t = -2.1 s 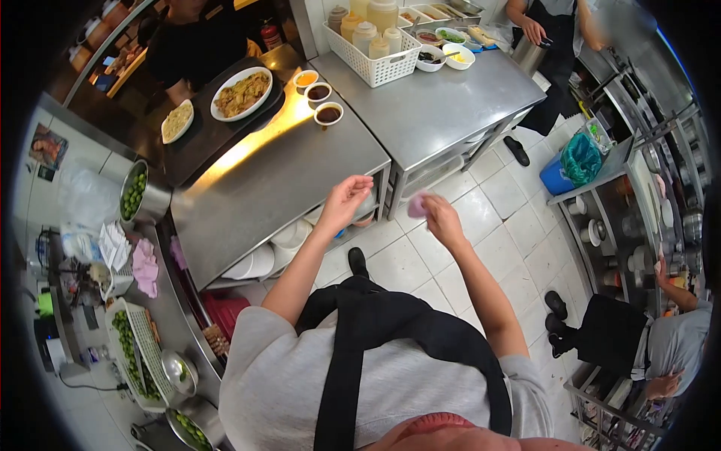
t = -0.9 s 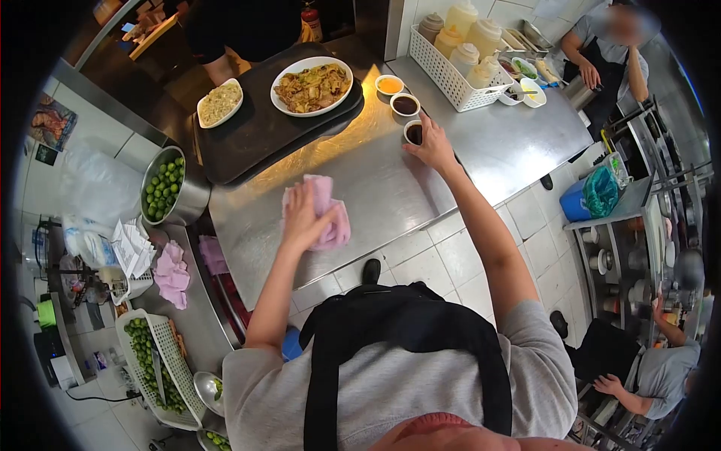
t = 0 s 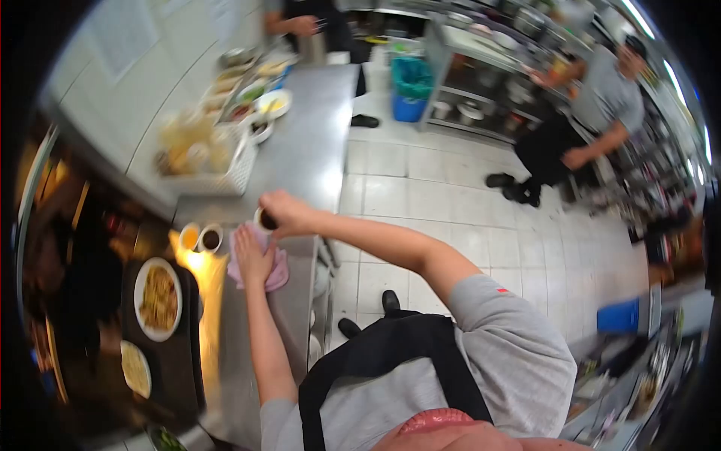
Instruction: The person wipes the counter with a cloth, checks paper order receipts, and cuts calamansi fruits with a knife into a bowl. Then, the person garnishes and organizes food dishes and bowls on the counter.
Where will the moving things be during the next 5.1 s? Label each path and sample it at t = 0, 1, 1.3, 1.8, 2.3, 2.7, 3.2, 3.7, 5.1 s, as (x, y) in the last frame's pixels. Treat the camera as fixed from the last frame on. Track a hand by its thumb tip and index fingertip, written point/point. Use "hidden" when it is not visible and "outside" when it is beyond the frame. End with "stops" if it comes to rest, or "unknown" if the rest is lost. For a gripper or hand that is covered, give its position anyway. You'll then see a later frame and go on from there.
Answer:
pink cloth: (258, 259) (297, 230) (290, 230) (290, 230) (290, 230) (290, 230) (280, 211) (369, 181) (376, 274)
small white cup of dark sauce: (267, 219) (291, 210) (284, 220) (278, 232) (238, 248) (228, 247) stops
left hand: (274, 243)/(245, 227) (299, 242)/(279, 227) (296, 262)/(275, 245) (272, 310)/(249, 297) (260, 336)/(236, 326) (254, 353)/(229, 345) (260, 319)/(235, 307) (299, 285)/(264, 270) (374, 344)/(345, 339)
right hand: (275, 235)/(265, 208) (299, 226)/(292, 198) (290, 234)/(283, 209) (282, 246)/(273, 223) (244, 260)/(233, 238) (233, 261)/(222, 234) (279, 234)/(268, 218) (372, 181)/(367, 172) (366, 277)/(357, 273)

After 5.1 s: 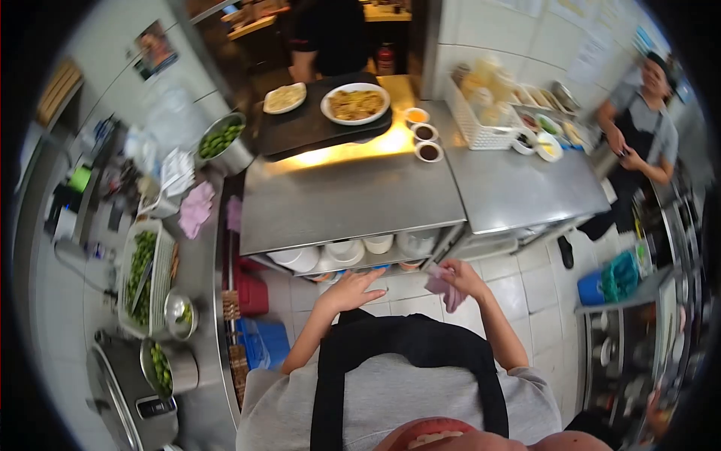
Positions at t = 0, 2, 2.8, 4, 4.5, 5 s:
pink cloth: (445, 286) hidden (360, 179) stops
white paper order receipt: hidden hidden (406, 140) (280, 43) hidden hidden
white paper order receipt: hidden hidden (369, 174) (224, 219) (216, 204) (217, 189)

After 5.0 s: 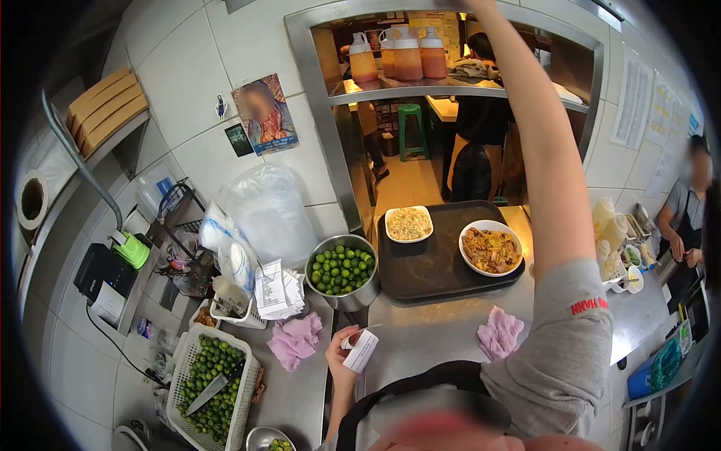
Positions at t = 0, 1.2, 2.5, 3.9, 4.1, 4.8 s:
white paper order receipt: (360, 351) outside hidden hidden hidden hidden
left hand: (368, 343)/(357, 329) (590, 440)/(589, 441) unknown
right hand: outside (600, 450)/outside unknown

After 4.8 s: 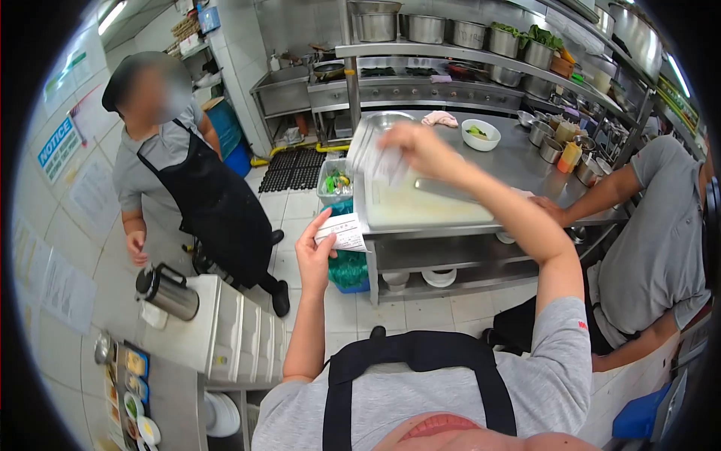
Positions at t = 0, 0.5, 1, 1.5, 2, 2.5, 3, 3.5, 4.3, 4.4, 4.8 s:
white paper order receipt: (377, 152) outside hidden hidden hidden hidden hidden hidden hidden hidden hidden
white paper order receipt: (341, 233) (304, 200) (371, 186) (541, 383) outside outside hidden hidden hidden (680, 367) (692, 305)
left hand: (335, 236)/(332, 214) (297, 203)/(294, 187) (362, 191)/(361, 174) (534, 353)/(547, 354) outside outside (627, 446)/(631, 441) unknown
right hand: (407, 145)/(383, 141) outside (427, 43)/(423, 30) (566, 414)/(573, 394) outside unknown

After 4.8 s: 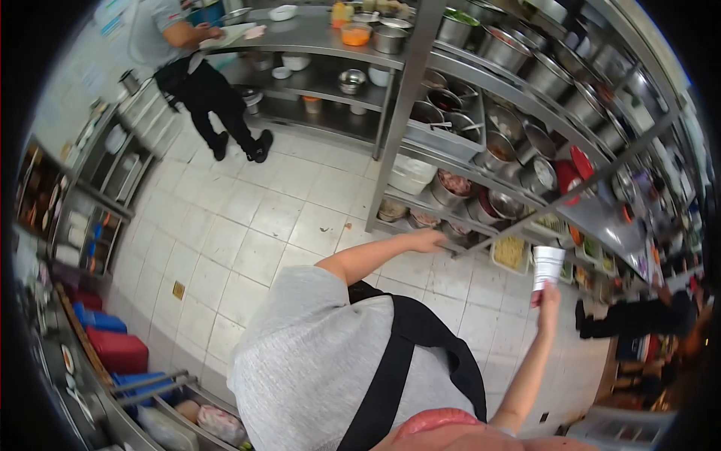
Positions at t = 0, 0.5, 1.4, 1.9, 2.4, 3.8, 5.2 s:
white paper order receipt: (548, 268) (637, 184) hidden hidden hidden hidden hidden
left hand: (432, 251)/(437, 242) (318, 275)/(312, 274) (412, 372)/(415, 375) (371, 397)/(374, 399) (365, 423)/(362, 423) (155, 345)/(158, 348) (57, 269)/(56, 269)
right hand: (547, 280)/(539, 291) (638, 192)/(633, 197) (647, 81)/(642, 76) (655, 190)/(661, 169) (572, 85)/(578, 80) (243, 202)/(247, 202) (59, 199)/(59, 197)

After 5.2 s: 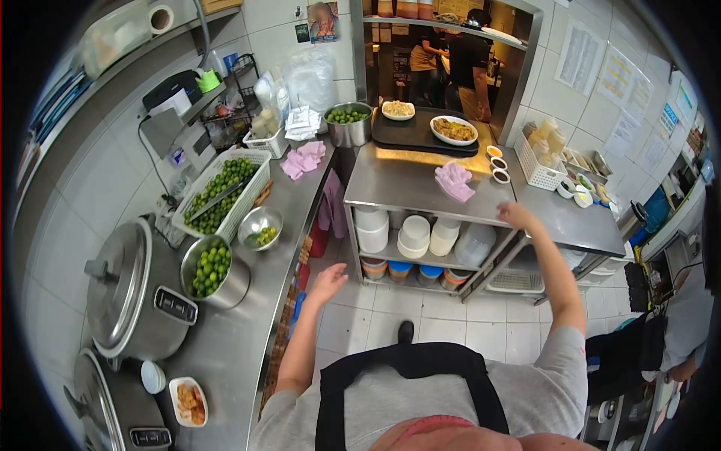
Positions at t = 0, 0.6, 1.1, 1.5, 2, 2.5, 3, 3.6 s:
left hand: (345, 277)/(343, 266) (388, 180)/(384, 176) (382, 179)/(383, 176) (382, 178)/(374, 167) (381, 185)/(380, 171) (381, 185)/(380, 171) (381, 186)/(379, 172) (375, 182)/(378, 172)
right hand: (497, 219)/(496, 209) outside (397, 26)/(394, 20) (402, 191)/(395, 180) (398, 191)/(389, 184) (404, 184)/(398, 179) (403, 182)/(394, 179) (402, 178)/(403, 167)

